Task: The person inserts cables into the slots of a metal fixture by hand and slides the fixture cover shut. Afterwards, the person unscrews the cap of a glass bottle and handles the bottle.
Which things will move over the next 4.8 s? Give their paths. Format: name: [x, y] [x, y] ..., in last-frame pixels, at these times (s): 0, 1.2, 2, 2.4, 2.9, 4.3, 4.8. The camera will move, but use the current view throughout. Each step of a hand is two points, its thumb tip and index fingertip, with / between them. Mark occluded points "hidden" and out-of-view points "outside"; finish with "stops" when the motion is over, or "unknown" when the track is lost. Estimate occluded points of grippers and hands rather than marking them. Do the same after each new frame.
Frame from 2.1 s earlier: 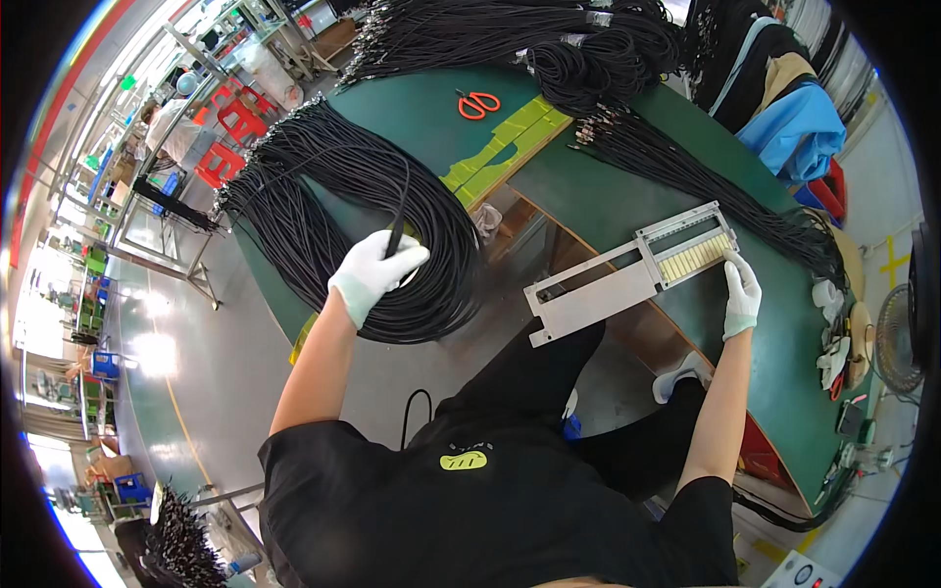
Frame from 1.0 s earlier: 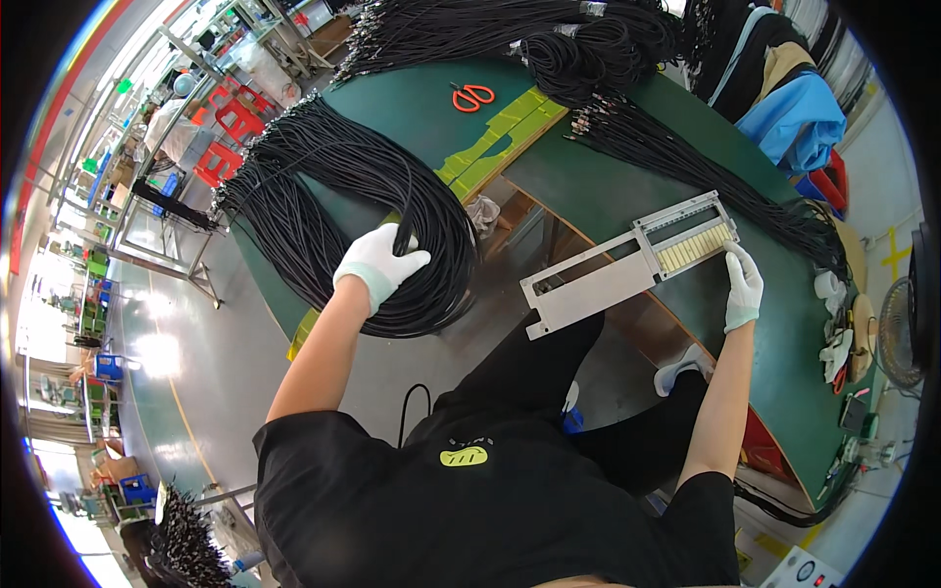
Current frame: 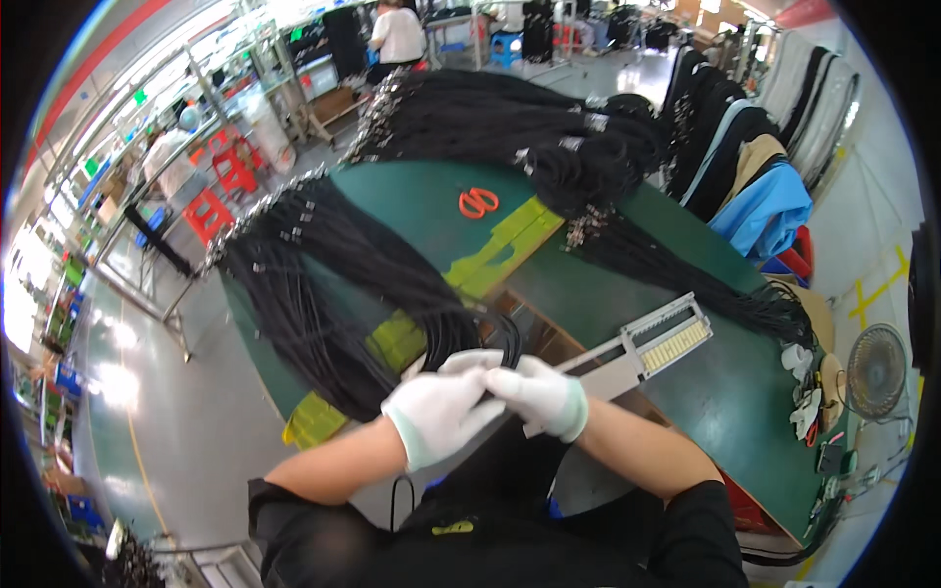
metal slotted fixture: [629, 359] [629, 359] [629, 359] [629, 359] [643, 370] [651, 377] [651, 377]
small bunch of black cables: [503, 341] [523, 266] [688, 391] [744, 431] [760, 447] [761, 448] [763, 433]
left hand: [494, 402]/[483, 380] [277, 185]/[286, 163] [483, 254]/[511, 246] [682, 367]/[684, 365] [613, 345]/[612, 315] [608, 343]/[609, 325] [628, 329]/[628, 319]
right hand: [496, 370]/[464, 365] [783, 285]/[757, 283] [813, 400]/[820, 401] [785, 420]/[814, 396] [688, 376]/[713, 343] [699, 347]/[713, 335] [698, 354]/[700, 352]

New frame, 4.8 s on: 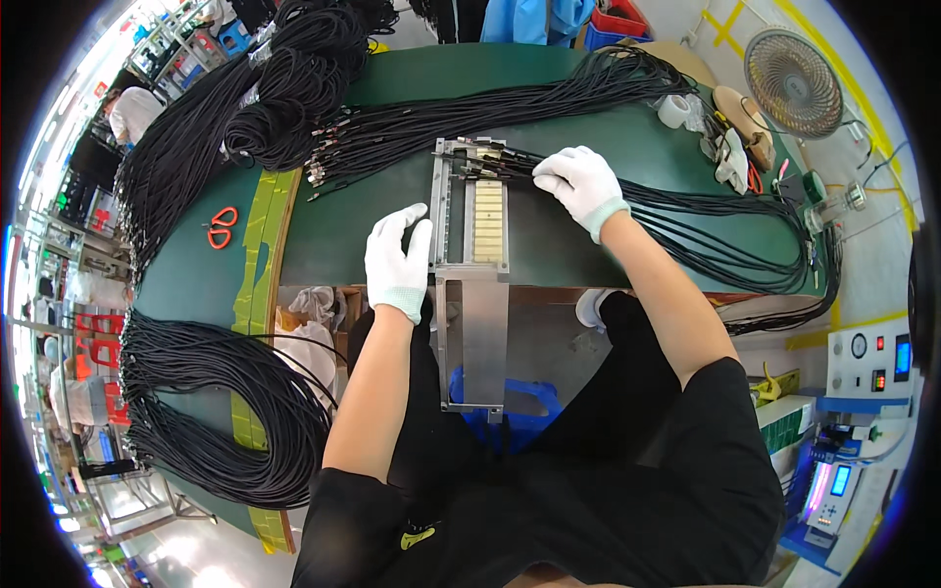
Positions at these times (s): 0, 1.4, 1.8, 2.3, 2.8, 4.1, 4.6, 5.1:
small bunch of black cables: [691, 223] [660, 212] stops
left hand: [426, 225]/[421, 212] [421, 239]/[427, 231] [490, 278]/[486, 242] [459, 237]/[451, 231] [467, 251]/[464, 246] [429, 235]/[428, 231] [429, 237]/[431, 231] [491, 271]/[489, 239]
right hand: [538, 183]/[541, 179] [522, 239]/[526, 238] [511, 244]/[518, 237] [534, 198]/[539, 194] [493, 256]/[496, 241] [518, 233]/[522, 229] [517, 236]/[520, 236] [503, 246]/[510, 238]

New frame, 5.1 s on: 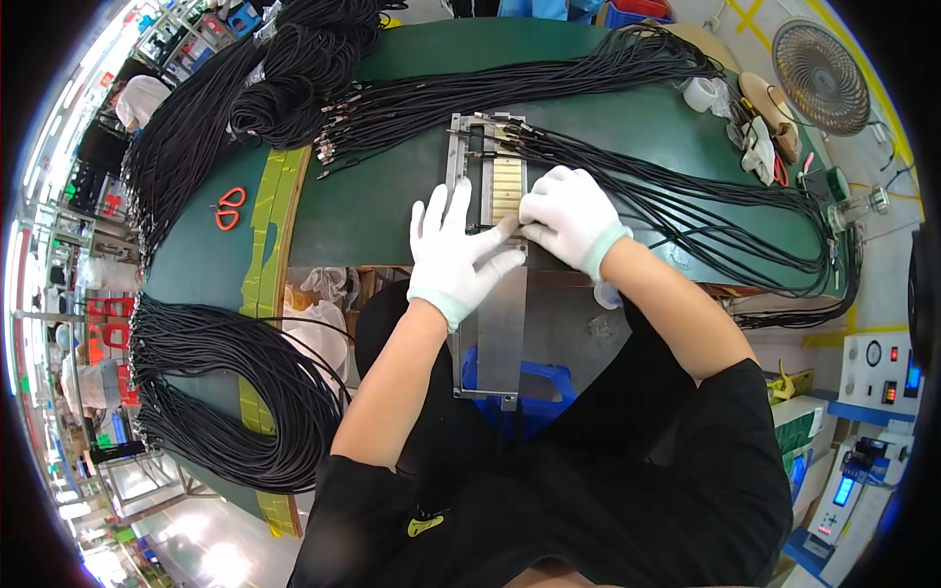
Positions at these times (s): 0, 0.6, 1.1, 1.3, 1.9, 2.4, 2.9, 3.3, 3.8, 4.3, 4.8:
black cable: hidden [504, 189] [508, 208] [507, 214] [506, 214] [507, 209] [530, 218] [520, 218] [508, 219] stops
left hand: [511, 254]/[510, 220] [465, 198]/[455, 198] [456, 207]/[445, 212] [450, 203]/[447, 200] [443, 199]/[455, 199] [467, 203]/[479, 194] [510, 234]/[511, 212] [491, 210]/[483, 209] [467, 204]/[462, 204] [450, 195]/[452, 189] [509, 228]/[503, 198]
right hand: [525, 228]/[533, 219] [546, 192]/[552, 185] [535, 214]/[539, 209] [538, 215]/[540, 213] [543, 211]/[548, 210] [536, 209]/[540, 207] [556, 162]/[561, 159] [514, 218]/[518, 198] [532, 203]/[529, 197] [533, 199]/[535, 195] [521, 208]/[527, 199]

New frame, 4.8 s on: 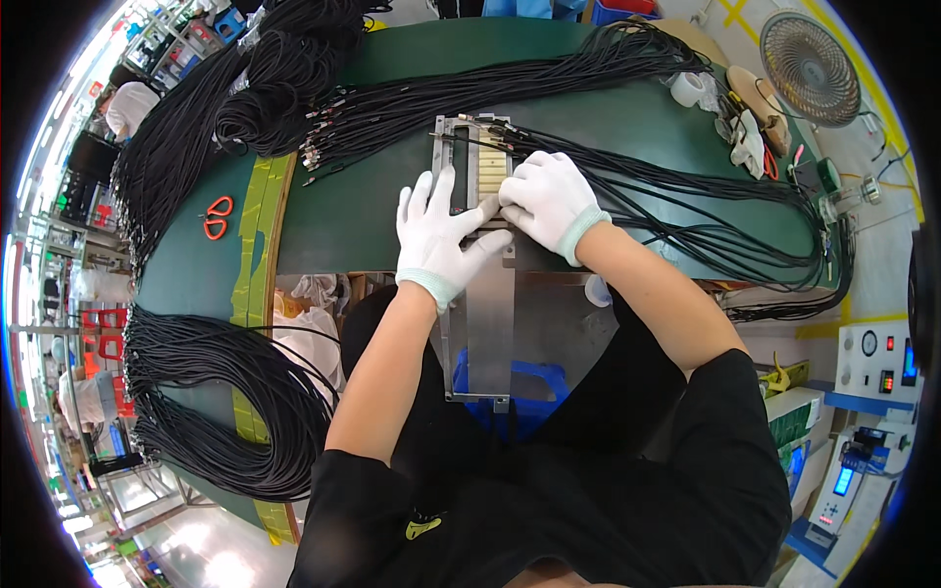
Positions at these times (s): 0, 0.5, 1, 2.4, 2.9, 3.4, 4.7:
black cable: hidden hidden [485, 173] [495, 195] [510, 201] [498, 208] [498, 208]
black cable: hidden hidden hidden hidden hidden [504, 176] [501, 195]
left hand: [497, 229]/[490, 199] [497, 229]/[499, 205] [432, 184]/[428, 177] [431, 193]/[435, 186] [493, 222]/[493, 201] [484, 205]/[476, 196] [457, 196]/[458, 185]
right hand: [508, 209]/[514, 200] [534, 161]/[537, 151] [540, 168]/[543, 167] [527, 195]/[533, 192] [538, 165]/[546, 153] [524, 177]/[527, 170] [537, 193]/[542, 189]

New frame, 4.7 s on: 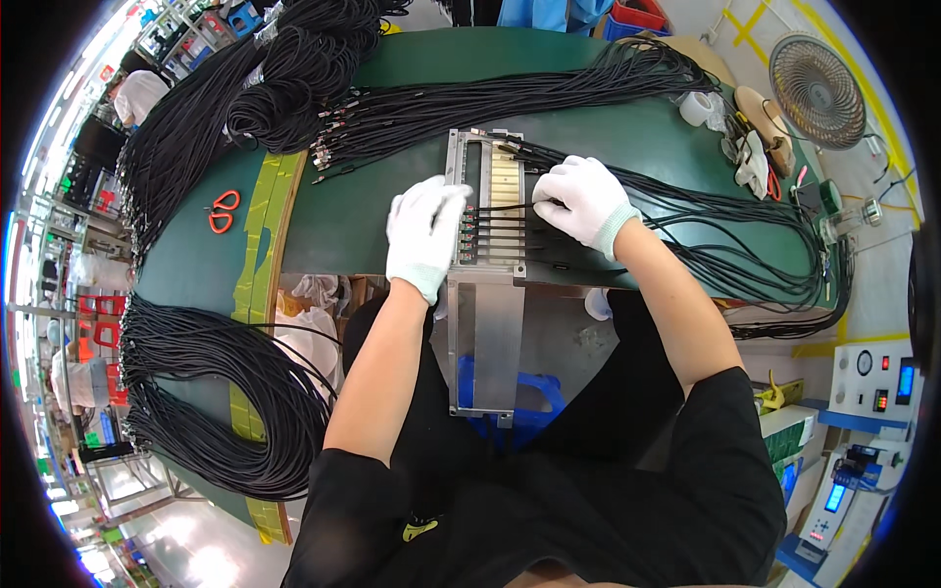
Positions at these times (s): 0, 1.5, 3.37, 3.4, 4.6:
black cable: hidden hidden [503, 191] [503, 193] [528, 189]
left hand: [465, 205]/[466, 194] [443, 189]/[441, 185] [486, 189]/[474, 190] [486, 191]/[474, 192] [513, 212]/[507, 185]
right hand: [544, 205]/[548, 202] [543, 193]/[550, 194] [509, 196]/[516, 181] [505, 201]/[512, 186] [547, 159]/[552, 156]

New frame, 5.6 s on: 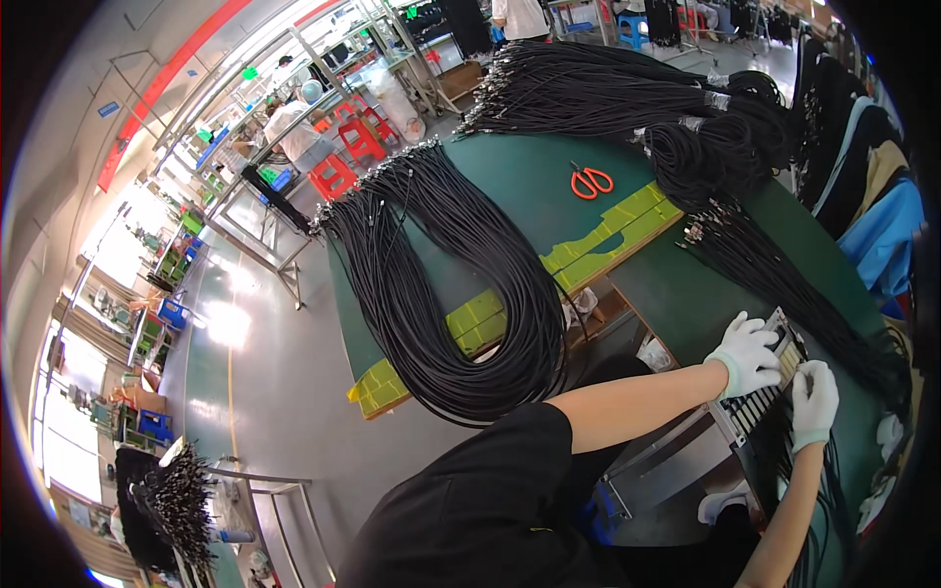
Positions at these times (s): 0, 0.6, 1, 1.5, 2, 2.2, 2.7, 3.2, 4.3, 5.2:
black cable: hidden hidden hidden hidden hidden hidden [793, 389] [795, 369] [783, 352] [782, 372]
left hand: [774, 384]/[776, 374] [780, 372]/[775, 365] [773, 340]/[769, 337] [757, 326]/[755, 327] [764, 351]/[767, 345] [766, 392]/[777, 371] [770, 396]/[774, 386] [788, 374]/[781, 359] [762, 319]/[757, 320] [769, 369]/[777, 351]
right hand: [805, 377]/[808, 378] [785, 387]/[794, 380] [805, 400]/[808, 396] [792, 389]/[793, 389] [788, 394]/[789, 396] [801, 386]/[803, 386] [797, 410]/[801, 405] [801, 380]/[804, 373] [798, 373]/[800, 372] [791, 379]/[794, 379]

